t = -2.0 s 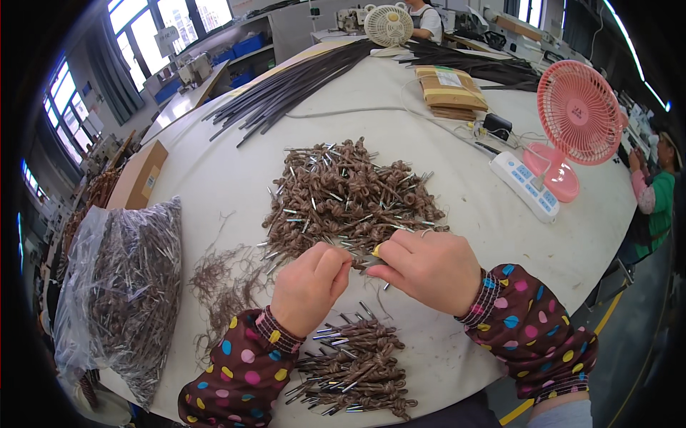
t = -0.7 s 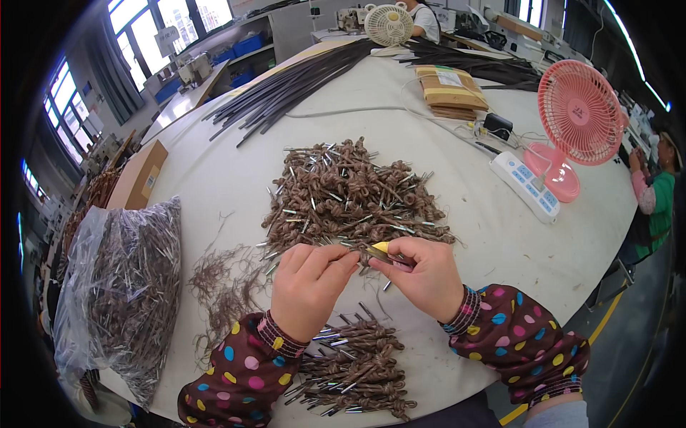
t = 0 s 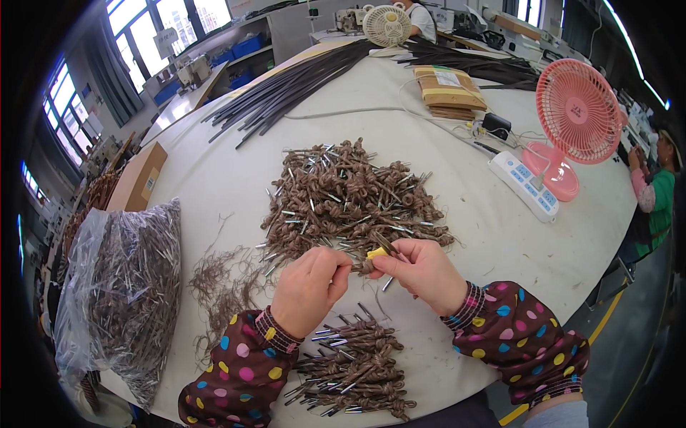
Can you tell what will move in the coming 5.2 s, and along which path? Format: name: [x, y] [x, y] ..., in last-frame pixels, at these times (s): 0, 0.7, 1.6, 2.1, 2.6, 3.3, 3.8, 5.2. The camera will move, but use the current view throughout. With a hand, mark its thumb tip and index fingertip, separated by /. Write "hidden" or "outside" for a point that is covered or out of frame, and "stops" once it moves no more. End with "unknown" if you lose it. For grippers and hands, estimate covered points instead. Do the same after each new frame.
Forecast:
yellow thread snips: [379, 250] [383, 249] [381, 266] [394, 243] [390, 253] [386, 260] [386, 265] [391, 255]
knotted brown cord with metal tips: [363, 266] [360, 264] [364, 283] [371, 263] [367, 269] [366, 276] [371, 283] [371, 271]
left hand: [343, 270]/[342, 262] [344, 271]/[345, 264] [357, 286]/[361, 285] [339, 264]/[346, 258] [355, 279]/[358, 266] [365, 291]/[359, 265] [361, 293]/[367, 282] [358, 283]/[360, 263]
right hand: [374, 261]/[373, 270] [378, 274]/[389, 244] [378, 287]/[382, 272] [385, 257]/[386, 260] [382, 263]/[386, 266] [377, 274]/[380, 273] [380, 280]/[382, 277] [380, 274]/[382, 270]

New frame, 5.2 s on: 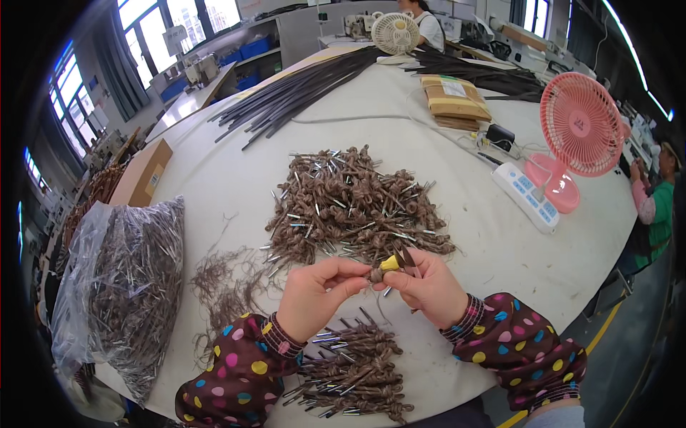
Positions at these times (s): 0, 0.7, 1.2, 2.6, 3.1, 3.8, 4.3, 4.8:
yellow thread snips: [394, 260] [386, 264] [379, 265] [396, 248] [389, 250] [400, 248] [389, 262] [388, 262]
knotted brown cord with metal tips: [374, 275] [367, 272] [361, 273] [379, 262] [371, 270] stops
left hand: [361, 286]/[364, 267] [346, 272]/[347, 266] [347, 275]/[348, 270] [358, 281]/[360, 276] [361, 284]/[358, 277] [360, 280]/[351, 278] [357, 283]/[353, 287] [359, 283]/[354, 285]
right hand: [384, 278]/[385, 274] [384, 273]/[385, 272] [379, 282]/[398, 269] [384, 266]/[386, 257] [382, 267]/[382, 259] [391, 268]/[406, 244] [387, 278]/[401, 270] [389, 278]/[402, 273]

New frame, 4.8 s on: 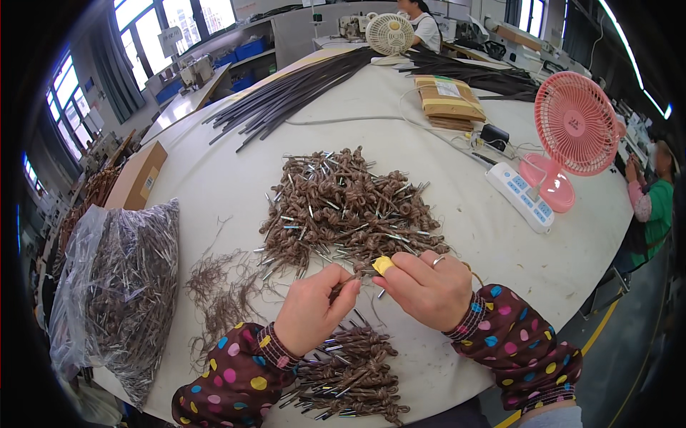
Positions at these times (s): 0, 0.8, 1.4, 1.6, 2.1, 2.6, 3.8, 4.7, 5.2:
yellow thread snips: [382, 265] [395, 251] [404, 251] [415, 244] [404, 258] [407, 253] [411, 250] [379, 320] [401, 274]
knotted brown cord with metal tips: [363, 274] [367, 270] [384, 270] [394, 265] [385, 279] [386, 274] [388, 274] [363, 335] hidden
bundle of aligned brown cords: [349, 373] [349, 373] [349, 373] [349, 373] [349, 373] [349, 373] [349, 373] [349, 373] [371, 359]
left hand: [354, 286]/[348, 288] [354, 282]/[352, 290] [358, 290]/[364, 284] [357, 298]/[369, 282] [264, 300]/[273, 282] [351, 312]/[365, 292] [340, 306]/[350, 272] outside/[361, 344] [366, 386]/[390, 327]
right hand: [383, 281]/[396, 276] [385, 271]/[398, 257] [397, 265]/[395, 261] [407, 256]/[405, 255] [397, 269]/[396, 269] [403, 262]/[402, 264] [407, 260]/[403, 264] [380, 337]/[381, 327] [397, 290]/[396, 287]

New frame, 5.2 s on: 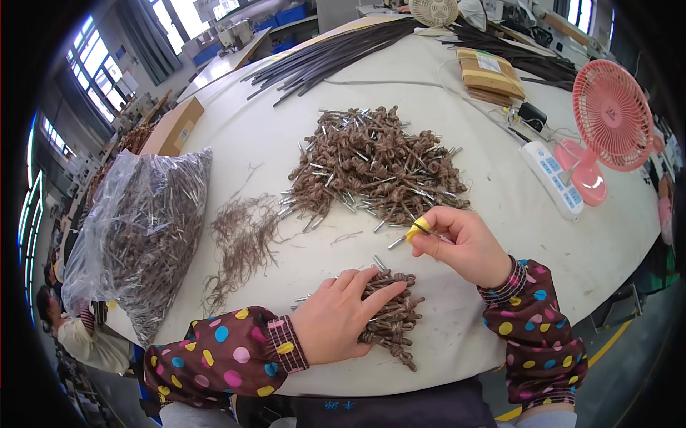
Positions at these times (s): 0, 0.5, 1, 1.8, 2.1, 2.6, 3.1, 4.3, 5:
yellow thread snips: [419, 227] [426, 214] [436, 214] [438, 217] [426, 220] [426, 219] [425, 214] [425, 211] [423, 221]
bundle of aligned brown cords: [378, 315] [384, 289] [118, 123] hidden hidden hidden hidden hidden hidden
knotted brown cord with metal tips: hidden hidden [317, 331] [317, 331] [318, 335] [304, 279] hidden hidden hidden
small bunch of knotted brown cords: hidden hidden [388, 289] [388, 289] [388, 289] [388, 289] [401, 294] hidden hidden
left hand: [368, 343]/[402, 282] [373, 305]/[394, 264] [126, 122]/[125, 85] [203, 283]/[200, 235] [314, 344]/[311, 322] [304, 287]/[289, 276] [375, 295]/[386, 276] [103, 194]/[92, 167] [266, 287]/[267, 256]
right hand: [413, 242]/[413, 240] [420, 227]/[419, 226] [434, 224]/[436, 227] [431, 225]/[433, 229] [422, 227]/[424, 230] [420, 229]/[420, 229] [420, 224]/[419, 226] [423, 219]/[422, 221] [420, 229]/[422, 230]

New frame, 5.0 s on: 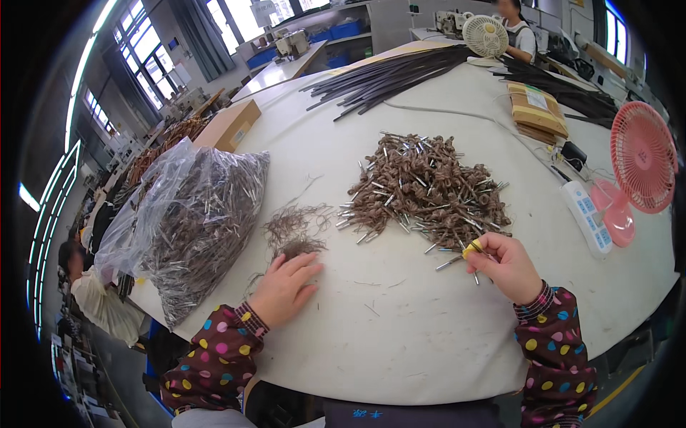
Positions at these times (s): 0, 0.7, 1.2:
pile of brown thread scraps: [296, 238] [299, 243] [299, 209]
left hand: [315, 290]/[320, 261] [305, 291]/[281, 236] [301, 226]/[298, 198]

